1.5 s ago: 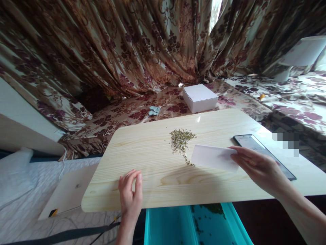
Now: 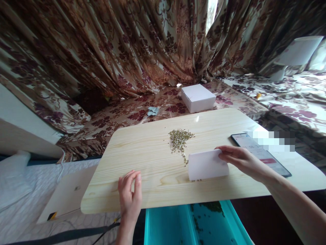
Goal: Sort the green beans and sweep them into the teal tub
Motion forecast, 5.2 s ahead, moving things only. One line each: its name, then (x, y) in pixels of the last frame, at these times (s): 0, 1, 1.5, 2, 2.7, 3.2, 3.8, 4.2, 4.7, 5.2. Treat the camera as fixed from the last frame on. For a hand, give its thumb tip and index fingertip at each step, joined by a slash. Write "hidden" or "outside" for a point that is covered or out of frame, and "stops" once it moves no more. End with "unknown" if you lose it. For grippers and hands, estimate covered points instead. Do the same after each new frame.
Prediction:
white paper card: (208, 165) (211, 151) (213, 154) (210, 156) (207, 158) (216, 160) (215, 160) (215, 157) (212, 163) (203, 157)
right hand: (217, 153)/(211, 152) (223, 150)/(223, 145) (227, 152)/(224, 146) (223, 154)/(220, 147) (221, 155)/(216, 149) (230, 157)/(226, 150) (226, 157)/(225, 151) (228, 155)/(225, 149) (227, 160)/(224, 154) (214, 152)/(211, 149)

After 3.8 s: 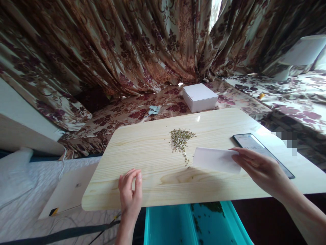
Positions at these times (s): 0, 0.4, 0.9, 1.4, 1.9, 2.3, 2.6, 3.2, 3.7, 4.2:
white paper card: (216, 160) (216, 157) (214, 163) (204, 157) (197, 158) (201, 180) (212, 197) (218, 154) (215, 154) (220, 159)
right hand: (229, 157)/(228, 152) (230, 155)/(228, 150) (229, 161)/(226, 154) (216, 152)/(213, 149) (207, 150)/(203, 148) (207, 160)/(201, 161) (224, 176)/(217, 177) (232, 152)/(229, 147) (227, 151)/(225, 147) (234, 155)/(231, 151)

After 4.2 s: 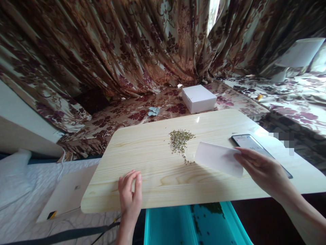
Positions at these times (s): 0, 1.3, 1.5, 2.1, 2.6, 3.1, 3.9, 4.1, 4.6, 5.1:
white paper card: (219, 159) (212, 162) (217, 159) (210, 157) (210, 159) (205, 156) (204, 155) (205, 156) (210, 169) (213, 159)
right hand: (232, 156)/(229, 151) (226, 157)/(223, 153) (230, 156)/(228, 153) (223, 154)/(220, 150) (222, 155)/(219, 151) (219, 153)/(216, 149) (216, 150)/(212, 147) (218, 150)/(214, 147) (221, 157)/(214, 156) (229, 155)/(223, 151)

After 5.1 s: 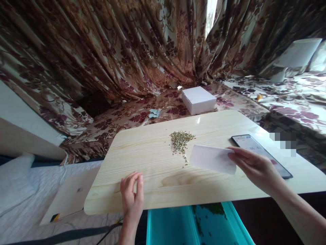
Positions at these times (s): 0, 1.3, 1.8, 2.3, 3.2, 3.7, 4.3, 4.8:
white paper card: (213, 159) (200, 155) (194, 164) (214, 176) (203, 157) (206, 160) (202, 162) (204, 177)
right hand: (228, 156)/(223, 152) (210, 150)/(208, 147) (199, 148)/(195, 152) (229, 168)/(221, 163) (217, 154)/(214, 151) (221, 157)/(217, 153) (215, 157)/(211, 153) (211, 159)/(205, 161)

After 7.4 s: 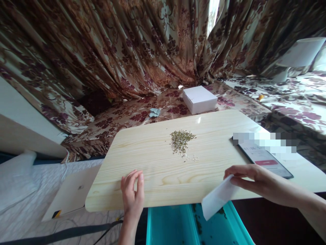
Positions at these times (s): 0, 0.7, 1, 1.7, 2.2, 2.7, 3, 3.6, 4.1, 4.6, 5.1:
white paper card: (220, 197) (199, 154) (199, 157) (223, 181) (221, 155) (211, 165) (202, 176) (187, 204) (211, 158) (200, 163) (206, 169)
right hand: (228, 177)/(224, 178) (211, 150)/(209, 149) (209, 150)/(208, 150) (237, 170)/(232, 167) (233, 151)/(235, 150) (221, 159)/(222, 158) (212, 170)/(213, 168) (195, 193)/(196, 195) (220, 156)/(224, 153) (210, 158)/(212, 157) (214, 166)/(216, 164)

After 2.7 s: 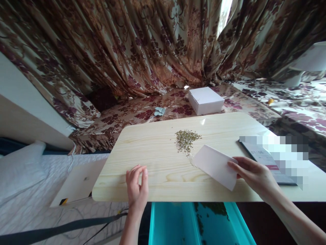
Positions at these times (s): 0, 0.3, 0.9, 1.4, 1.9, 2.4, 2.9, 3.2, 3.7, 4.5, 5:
white paper card: (216, 166) (206, 176) (191, 201) (217, 159) (206, 163) (211, 170) (200, 169) (193, 166) (184, 192) (208, 154) (202, 158)
right hand: (227, 161)/(228, 160) (217, 170)/(218, 169) (200, 191)/(200, 194) (227, 157)/(231, 155) (216, 159)/(218, 158) (220, 167)/(222, 165) (210, 166)/(211, 164) (202, 161)/(204, 160) (191, 180)/(192, 185) (220, 153)/(220, 152) (213, 155)/(214, 154)

